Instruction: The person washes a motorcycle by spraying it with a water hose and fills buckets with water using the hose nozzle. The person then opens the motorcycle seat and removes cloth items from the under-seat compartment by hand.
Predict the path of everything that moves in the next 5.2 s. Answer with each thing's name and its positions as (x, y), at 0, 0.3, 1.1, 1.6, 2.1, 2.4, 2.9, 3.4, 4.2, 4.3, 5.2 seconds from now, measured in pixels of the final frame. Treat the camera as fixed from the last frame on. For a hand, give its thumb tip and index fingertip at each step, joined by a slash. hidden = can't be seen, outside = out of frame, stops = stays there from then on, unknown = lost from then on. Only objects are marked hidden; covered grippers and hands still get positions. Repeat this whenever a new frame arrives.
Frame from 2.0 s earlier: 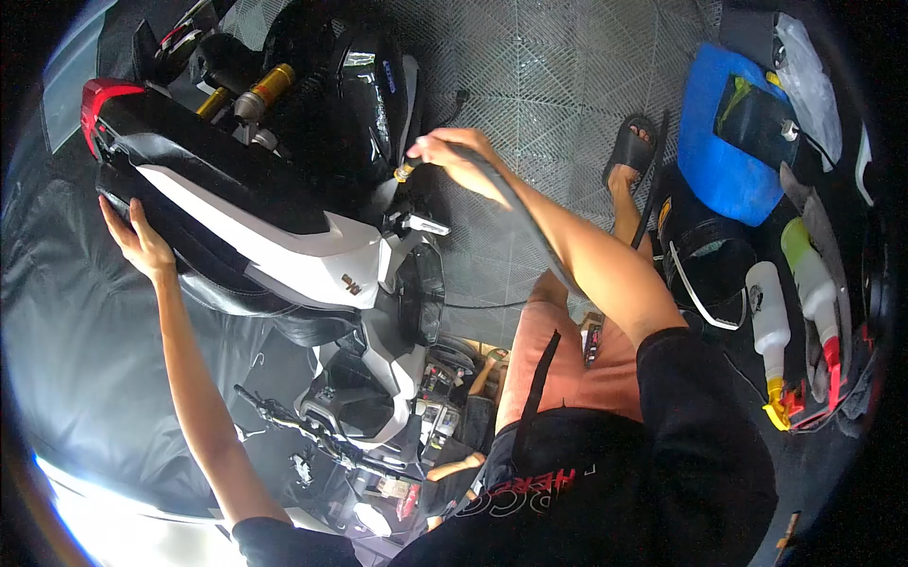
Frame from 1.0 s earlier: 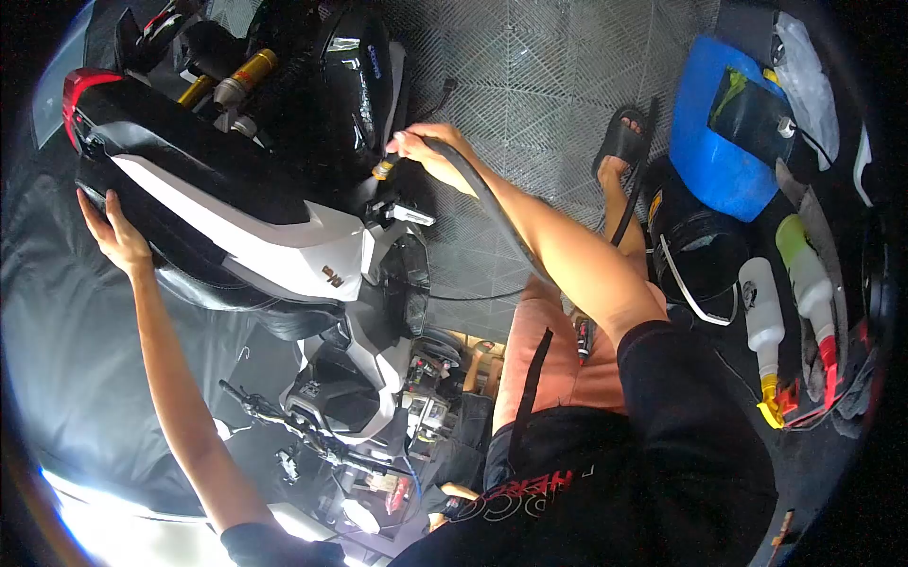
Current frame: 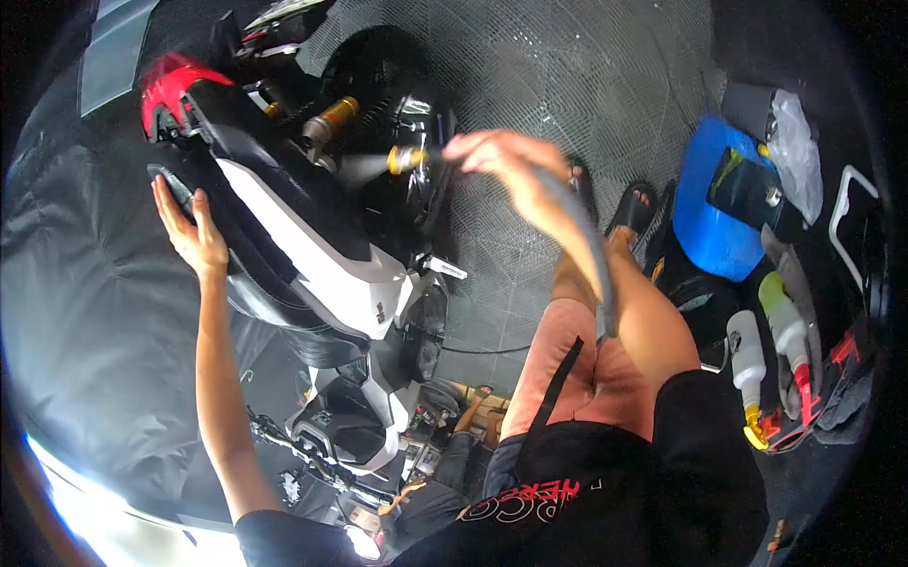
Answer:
black hose with yellow spray nozzle: (421, 156) (326, 62) (307, 185) (321, 220) (311, 267) (325, 455) outside outside (398, 509) (403, 505) (381, 503)
black motorcycle seat: (255, 291) (264, 284) (277, 266) (289, 243) (289, 220) (263, 229) (301, 248) stops
motorcycle handlebar with mirrors: (315, 462) (315, 462) (315, 462) (315, 462) (315, 462) (315, 462) (315, 462) (315, 462) (315, 462) (315, 462) (329, 485)
left hand: (196, 191)/(159, 177) (195, 189)/(152, 176) (192, 201)/(155, 190) (194, 211)/(156, 206) (191, 222)/(158, 211) (218, 293)/(203, 262) outside outside (385, 544)/(374, 544) (388, 521)/(377, 521) (388, 513)/(369, 511)
right hand: (484, 152)/(463, 164) (436, 56)/(400, 66) (355, 256)/(354, 252) (348, 252)/(347, 252) (344, 289)/(343, 287) (386, 496)/(396, 478) outside outside (426, 517)/(424, 519) (425, 512)/(423, 514) (389, 507)/(386, 503)

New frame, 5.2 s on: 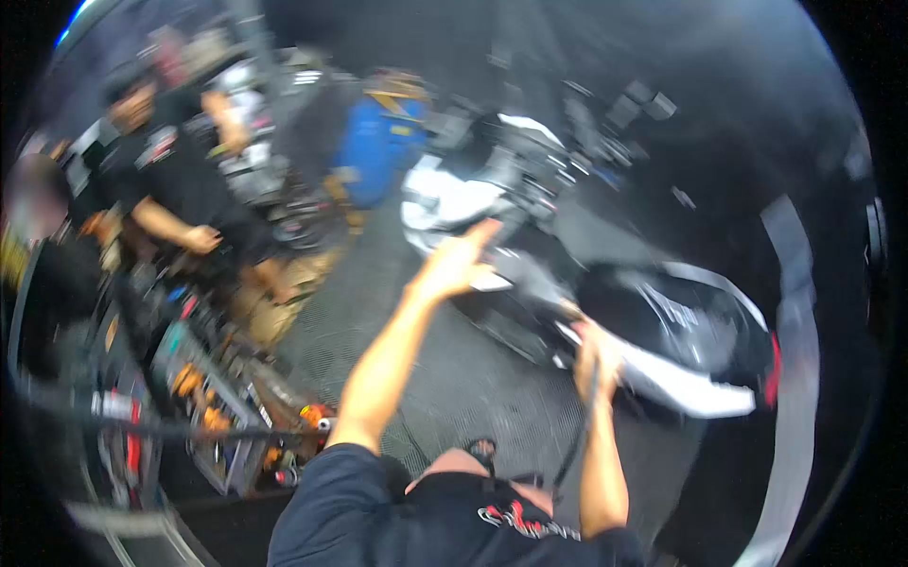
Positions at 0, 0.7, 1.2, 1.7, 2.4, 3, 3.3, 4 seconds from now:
black hose with yellow spray nozzle: (577, 316) (558, 275) (537, 252) (542, 236) (488, 246) (497, 264) (520, 270) (542, 268)
motorcycle handlebar with mirrors: (546, 177) (525, 170) (550, 169) (554, 167) (550, 167) (554, 166) stops
left hand: (494, 272)/(497, 224) (476, 228)/(469, 212) (483, 220)/(473, 194) (484, 221)/(476, 194) stops
right hand: (584, 338)/(579, 329) (573, 303)/(568, 292) (548, 282)/(545, 282) (547, 265)/(545, 267) (487, 267)/(487, 267) (494, 287)/(495, 285) (517, 303)/(515, 305) (549, 306)/(545, 311)

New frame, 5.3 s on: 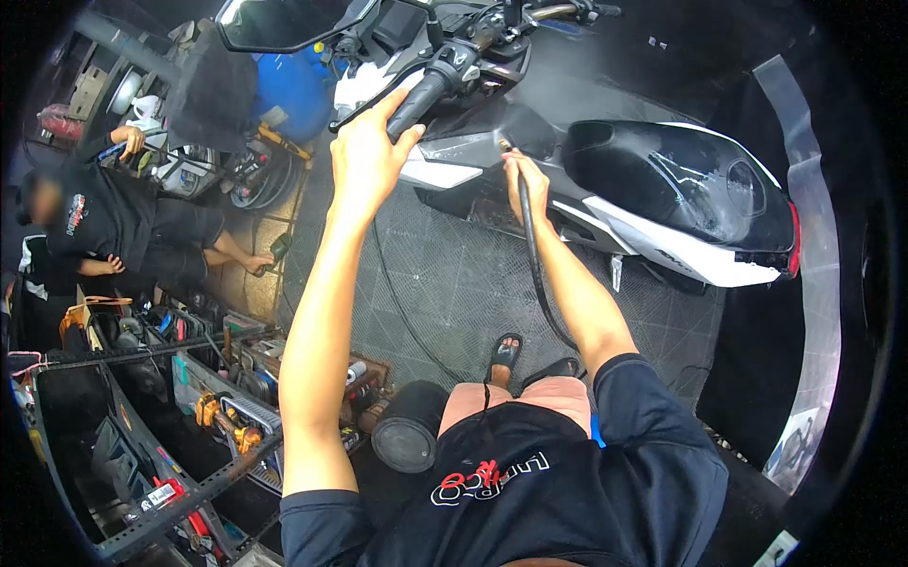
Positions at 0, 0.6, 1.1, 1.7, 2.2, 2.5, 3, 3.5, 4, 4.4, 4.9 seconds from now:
black hose with yellow spray nozzle: (508, 147) (419, 191) (448, 185) (464, 183) (513, 175) (530, 172) (527, 166) (573, 198) (606, 243) (644, 288) (630, 282)
motorcycle handlebar with mirrors: (497, 28) (488, 35) (482, 39) (482, 44) (488, 41) (491, 38) (493, 39) (497, 43) (504, 48) (517, 52) (521, 50)
left hand: (420, 131)/(401, 93) (422, 130)/(401, 95) (420, 129)/(400, 92) (420, 132)/(402, 93) (420, 130)/(404, 91) (422, 127)/(405, 88) (423, 130)/(405, 91) (427, 128)/(407, 91) (425, 129)/(409, 94) (437, 135)/(417, 98) (445, 135)/(427, 94)
right hand: (510, 161)/(507, 158) (425, 217)/(425, 213) (441, 206)/(443, 202) (458, 200)/(458, 196) (513, 192)/(512, 188) (529, 187)/(528, 182) (523, 184)/(525, 178) (557, 216)/(558, 214) (589, 264)/(593, 256) (639, 301)/(644, 295) (623, 298)/(626, 291)

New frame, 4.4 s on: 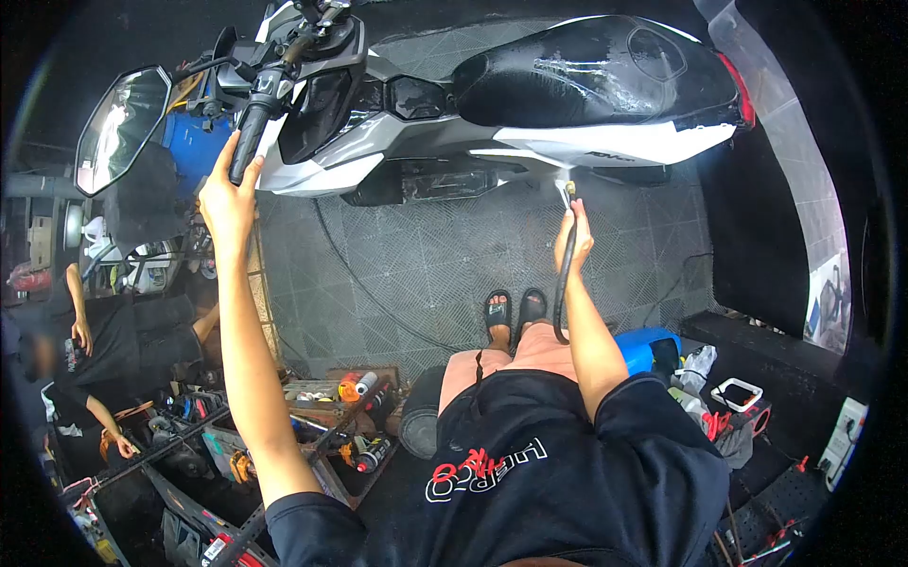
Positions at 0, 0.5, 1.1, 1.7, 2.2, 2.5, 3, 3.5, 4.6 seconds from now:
black hose with yellow spray nozzle: (572, 196) (559, 196) (514, 172) (478, 164) (427, 169) (382, 185) (374, 217) (356, 233) (220, 510)
motorcycle handlebar with mirrors: (295, 51) (303, 45) (297, 50) (295, 52) (272, 53) (228, 83) (270, 77) (279, 66) (284, 48)
left hand: (260, 158)/(238, 138) (266, 154)/(242, 130) (263, 154)/(238, 131) (260, 152)/(238, 129) (228, 148)/(214, 122) (213, 159)/(202, 125) (220, 169)/(217, 130) (235, 174)/(231, 136) (244, 139)/(285, 139)
right hand: (571, 212)/(576, 203) (557, 215)/(559, 207) (514, 192)/(515, 184) (482, 182)/(482, 175) (431, 188)/(432, 180) (399, 197)/(397, 189) (390, 228)/(387, 222) (365, 245)/(368, 236) unknown

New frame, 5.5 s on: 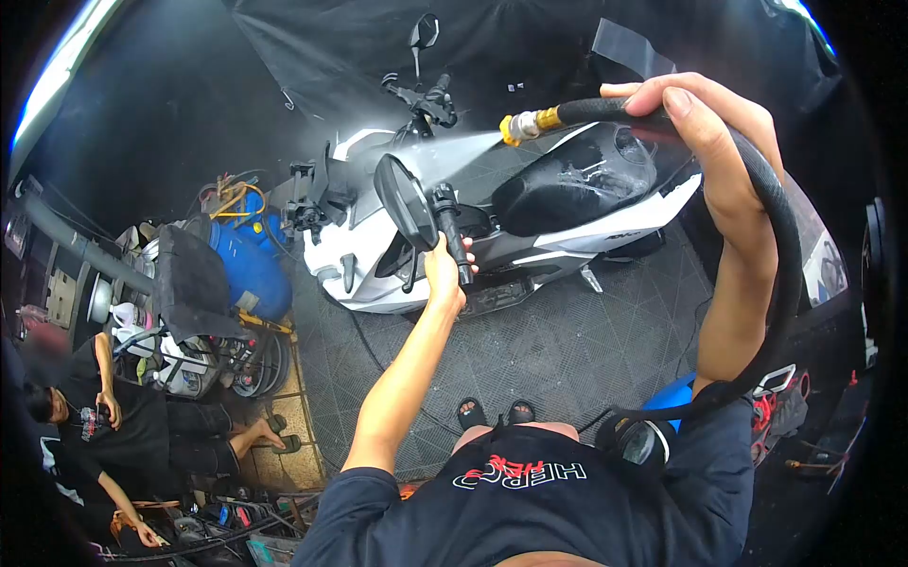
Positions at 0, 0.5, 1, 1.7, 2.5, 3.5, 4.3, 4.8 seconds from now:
black hose with yellow spray nozzle: (548, 119) (615, 188) (486, 466) (236, 482) (221, 414) (198, 183) (453, 52) (600, 91)
motorcycle handlebar with mirrors: (426, 159) (423, 156) (418, 179) (426, 166) (434, 168) (429, 156) stops
left hand: (438, 232)/(460, 237) (441, 238)/(461, 239) (445, 248)/(465, 251) (456, 271)/(474, 278) (477, 270)/(495, 276) (396, 470)/(421, 460) (434, 389)/(447, 380) (400, 558)/(430, 518)
right hand: (672, 95)/(636, 102) (750, 260)/(711, 251) outside outside (240, 503)/(222, 483) (180, 183)/(202, 166) outside/(535, 12) (674, 82)/(648, 80)

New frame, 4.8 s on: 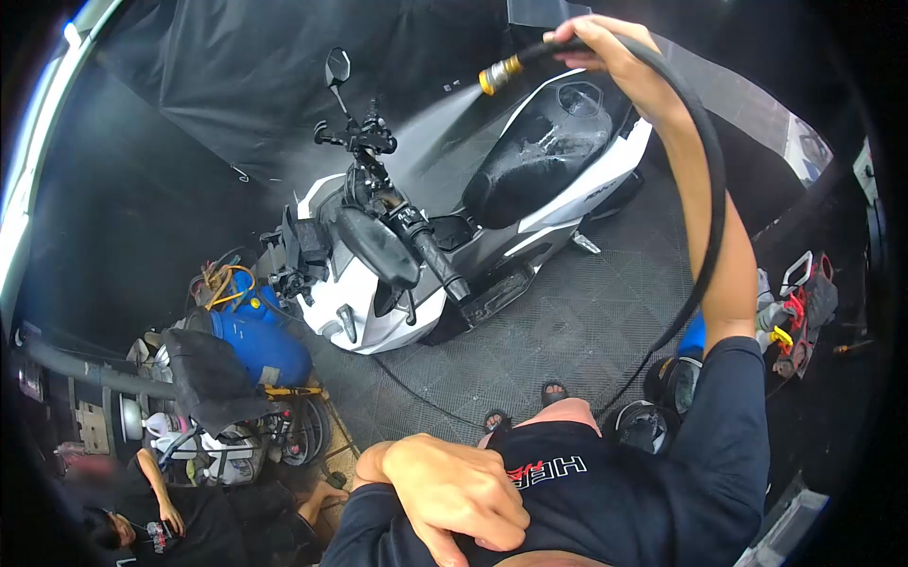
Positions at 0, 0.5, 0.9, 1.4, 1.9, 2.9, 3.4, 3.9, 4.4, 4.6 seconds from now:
black hose with yellow spray nozzle: (512, 65) (562, 111) (669, 72) (620, 95) (639, 209) (695, 379) stops
left hand: outside/(478, 544) (638, 527)/(610, 505) outside/(647, 544) (579, 482)/(576, 472) (525, 428)/(536, 403) (677, 397)/(672, 392) (663, 407)/(661, 397) (647, 406)/(650, 394) stops
right hand: (583, 24)/(558, 33) (600, 94)/(595, 93) (695, 62)/(691, 59) (666, 71)/(651, 76) (698, 233)/(682, 220) (686, 378)/(683, 382) (683, 386)/(681, 389) (692, 385)/(689, 390) (685, 377)/(681, 377) (689, 385)/(687, 389)

